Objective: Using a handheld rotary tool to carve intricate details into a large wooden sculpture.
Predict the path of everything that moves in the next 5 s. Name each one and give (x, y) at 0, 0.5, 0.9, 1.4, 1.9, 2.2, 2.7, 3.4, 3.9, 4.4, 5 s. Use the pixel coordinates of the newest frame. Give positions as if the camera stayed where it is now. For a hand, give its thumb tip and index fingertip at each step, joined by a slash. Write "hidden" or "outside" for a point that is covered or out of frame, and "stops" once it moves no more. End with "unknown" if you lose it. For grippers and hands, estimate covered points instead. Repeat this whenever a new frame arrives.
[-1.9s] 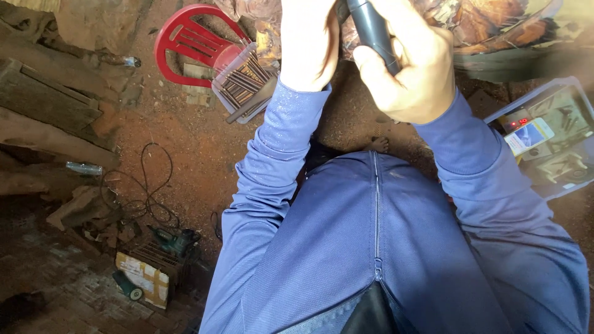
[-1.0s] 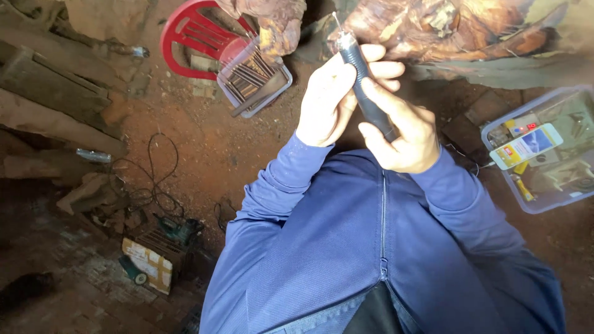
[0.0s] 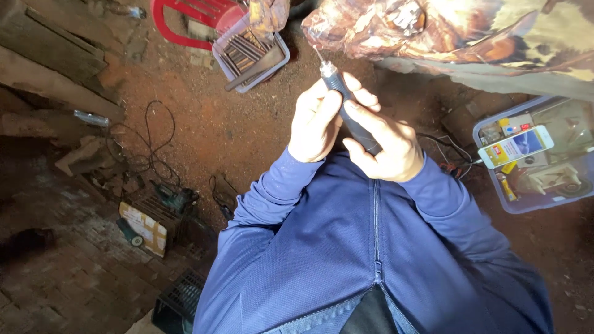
black handheld rotary tool: (350, 109) (338, 53) (296, 40) outside outside outside outside outside outside outside outside
left hand: (339, 93)/(362, 84) (313, 18)/(311, 45) (265, 1)/outside outside outside outside outside outside outside outside outside
right hand: (348, 139)/(351, 103) (336, 91)/(368, 37) (301, 105)/(324, 50) (353, 16)/outside outside outside outside outside outside outside outside

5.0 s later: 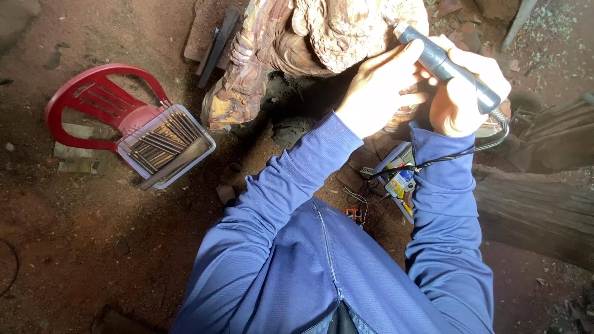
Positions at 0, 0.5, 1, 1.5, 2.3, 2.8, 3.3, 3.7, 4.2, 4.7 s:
black handheld rotary tool: (447, 68) (445, 72) (434, 88) (410, 93) (414, 147) (423, 90) (425, 91) (430, 86) (431, 81) (438, 78)
left hand: (419, 68)/(423, 57) (414, 53)/(422, 66) (410, 65)/(424, 62) (395, 64)/(413, 58) (397, 105)/(404, 108) (390, 63)/(403, 46) (393, 65)/(403, 47) (399, 66)/(405, 54) (393, 56)/(400, 42) (387, 63)/(393, 48)
right hand: (455, 81)/(455, 54) (453, 82)/(452, 58) (437, 107)/(442, 72) (400, 117)/(417, 87) (383, 167)/(401, 139) (408, 131)/(417, 103) (425, 102)/(428, 76) (434, 93)/(434, 73) (434, 86)/(434, 67) (443, 85)/(442, 64)

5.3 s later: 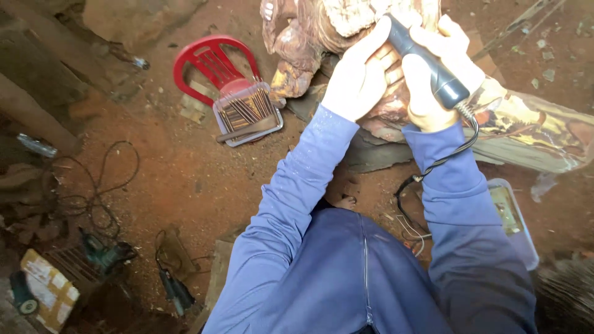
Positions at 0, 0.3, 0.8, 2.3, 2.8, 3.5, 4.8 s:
black handheld rotary tool: (424, 60) (426, 66) (414, 71) (415, 71) (413, 76) (407, 88) (405, 89)
left hand: (390, 25)/(389, 30) (387, 29)/(399, 25) (383, 33)/(405, 30) (387, 32)/(406, 33) (391, 33)/(408, 36) (374, 54)/(399, 50) (370, 61)/(393, 55)
right hand: (413, 57)/(420, 35) (416, 58)/(422, 40) (401, 67)/(412, 42) (409, 60)/(423, 32) (407, 62)/(421, 34) (399, 85)/(401, 51) (399, 86)/(398, 56)

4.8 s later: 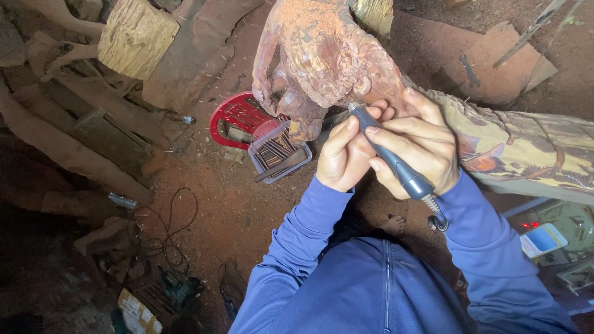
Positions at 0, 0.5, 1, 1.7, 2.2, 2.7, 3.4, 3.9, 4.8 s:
black handheld rotary tool: (390, 151) (392, 153) (387, 159) (356, 155) (362, 172) (394, 203) (387, 181) (401, 136) (394, 136)
left hand: (357, 121)/(379, 111) (359, 121)/(381, 112) (351, 131)/(374, 122) (333, 127)/(360, 110) (354, 143)/(351, 130) (384, 165)/(397, 162) (382, 142)/(399, 124) (391, 117)/(400, 91) (375, 101)/(392, 96)
right hand: (373, 161)/(366, 133) (375, 161)/(370, 134) (367, 170)/(359, 142) (330, 161)/(332, 144) (340, 182)/(339, 152) (379, 215)/(385, 183) (371, 170)/(379, 141) (340, 145)/(351, 120) (354, 138)/(349, 124)

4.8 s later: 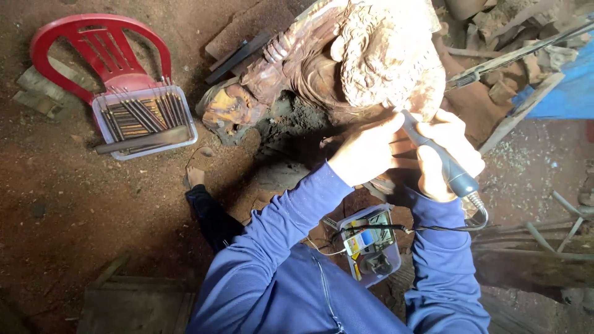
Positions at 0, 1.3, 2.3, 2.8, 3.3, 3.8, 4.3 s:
black handheld rotary tool: (438, 154) (434, 157) (436, 158) (436, 160) (435, 159) (434, 160) (440, 175)
left hand: (403, 117)/(414, 119) (402, 119)/(409, 125) (404, 120)/(416, 125) (402, 124)/(413, 126) (408, 116)/(415, 119) (408, 117)/(417, 122) (408, 136)/(421, 142)
right hand: (420, 147)/(425, 134) (415, 152)/(431, 141) (417, 152)/(430, 138) (419, 152)/(431, 137) (417, 153)/(426, 137) (416, 155)/(424, 139) (417, 174)/(439, 159)

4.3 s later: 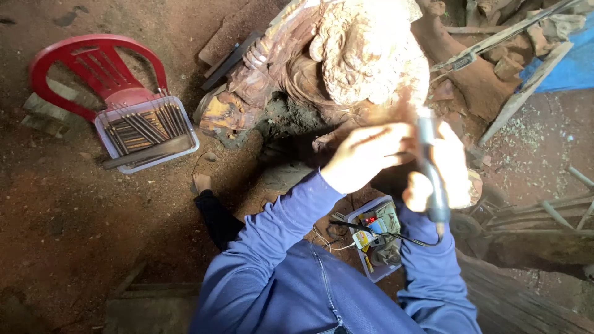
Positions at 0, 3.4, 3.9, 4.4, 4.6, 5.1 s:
black handheld rotary tool: (432, 167) (468, 132) (481, 134) (358, 164) (335, 148) (338, 134)
right hand: (408, 168)/(429, 151) (463, 119)/(468, 110) (471, 118)/(482, 111) (342, 157)/(362, 156) (312, 145)/(329, 133) (316, 129)/(334, 117)

